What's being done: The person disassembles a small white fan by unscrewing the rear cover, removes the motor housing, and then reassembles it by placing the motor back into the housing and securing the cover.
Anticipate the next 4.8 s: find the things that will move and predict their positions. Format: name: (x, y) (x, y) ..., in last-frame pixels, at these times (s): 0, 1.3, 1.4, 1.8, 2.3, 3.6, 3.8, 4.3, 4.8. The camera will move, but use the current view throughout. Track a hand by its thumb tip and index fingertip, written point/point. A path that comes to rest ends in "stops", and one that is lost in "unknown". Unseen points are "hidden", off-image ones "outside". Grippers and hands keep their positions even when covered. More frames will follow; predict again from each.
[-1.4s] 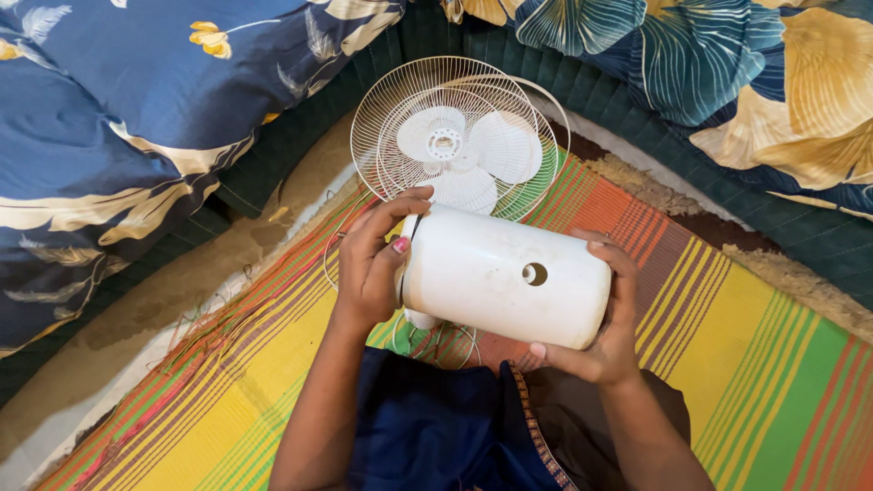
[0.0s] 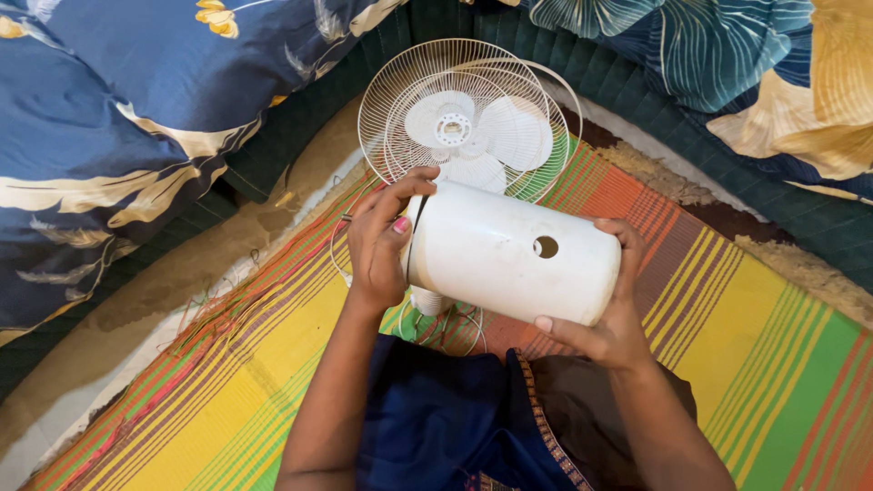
white cylindrical motor cover: (514, 254) (524, 274) (524, 269) (534, 270) (660, 283) (577, 279) (580, 278) (587, 278) (572, 273)
white fan body with motor: (415, 259) (414, 249) (414, 246) (419, 247) (449, 251) (449, 250) (450, 250) (453, 247) (444, 246)
right hand: (543, 323)/(601, 223) (559, 343)/(616, 238) (558, 341)/(615, 239) (563, 343)/(631, 242) (723, 342)/(733, 266) (615, 350)/(647, 277) (616, 349)/(663, 277) (632, 347)/(672, 261) (613, 339)/(673, 250)

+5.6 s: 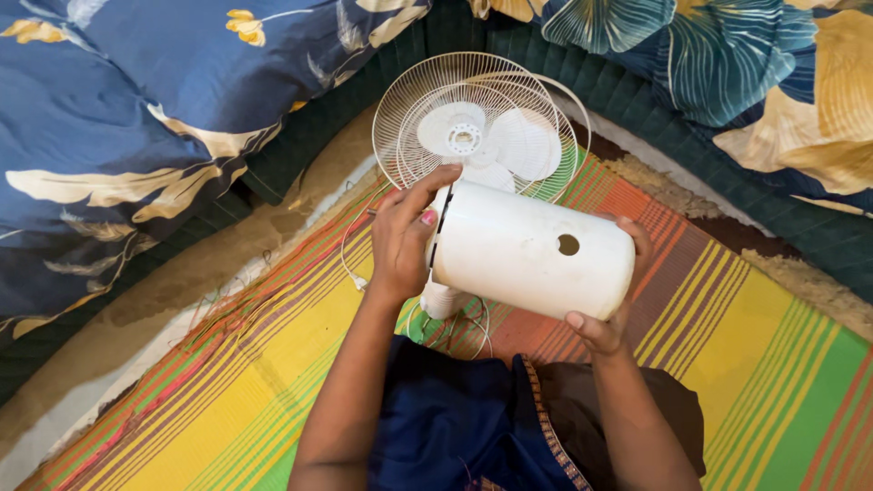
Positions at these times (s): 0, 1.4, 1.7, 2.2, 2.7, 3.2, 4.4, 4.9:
white cylindrical motor cover: (533, 250) (528, 262) (528, 265) (544, 277) (554, 270) (586, 283) (559, 275) (549, 262)
white fan body with motor: (434, 252) (429, 252) (426, 256) (441, 250) (450, 259) (472, 262) (460, 238) (455, 232)
left hand: (432, 219)/(453, 177) (429, 229)/(447, 186) (425, 237)/(442, 189) (448, 271)/(460, 196) (461, 283)/(471, 208) (481, 302)/(492, 221) (470, 269)/(477, 185) (470, 246)/(472, 173)
right hand: (575, 315)/(628, 224) (570, 323)/(606, 229) (570, 329)/(606, 232) (585, 339)/(624, 247) (572, 324)/(622, 244) (497, 318)/(500, 252) (590, 333)/(638, 254) (587, 315)/(624, 231)

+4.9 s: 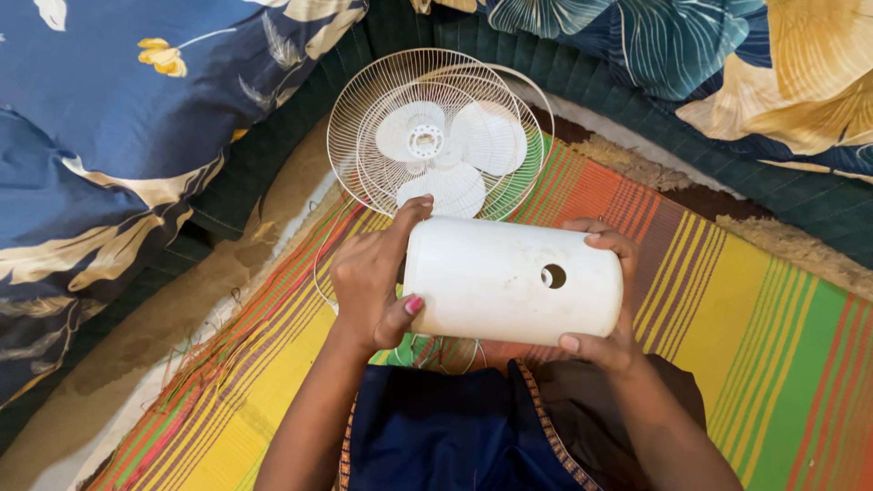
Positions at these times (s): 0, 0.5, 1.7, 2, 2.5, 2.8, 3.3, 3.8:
white cylindrical motor cover: (518, 281) (522, 271) (589, 295) (544, 299) (539, 293) (527, 295) (534, 303) (534, 314)
white fan body with motor: (409, 270) (417, 286) (518, 282) (491, 287) (489, 293) (487, 291) (486, 299) (484, 302)
left hand: (425, 288)/(421, 198) (435, 278)/(423, 190) (535, 325)/(503, 236) (506, 317)/(481, 245) (494, 324)/(479, 254) (486, 329)/(470, 258) (488, 329)/(481, 264) (491, 334)/(477, 266)
right hand: (565, 335)/(594, 238) (577, 315)/(607, 223) (615, 299)/(583, 267) (559, 301)/(522, 295) (540, 300)/(553, 282) (497, 337)/(537, 270) (503, 331)/(541, 269) (497, 332)/(531, 277)

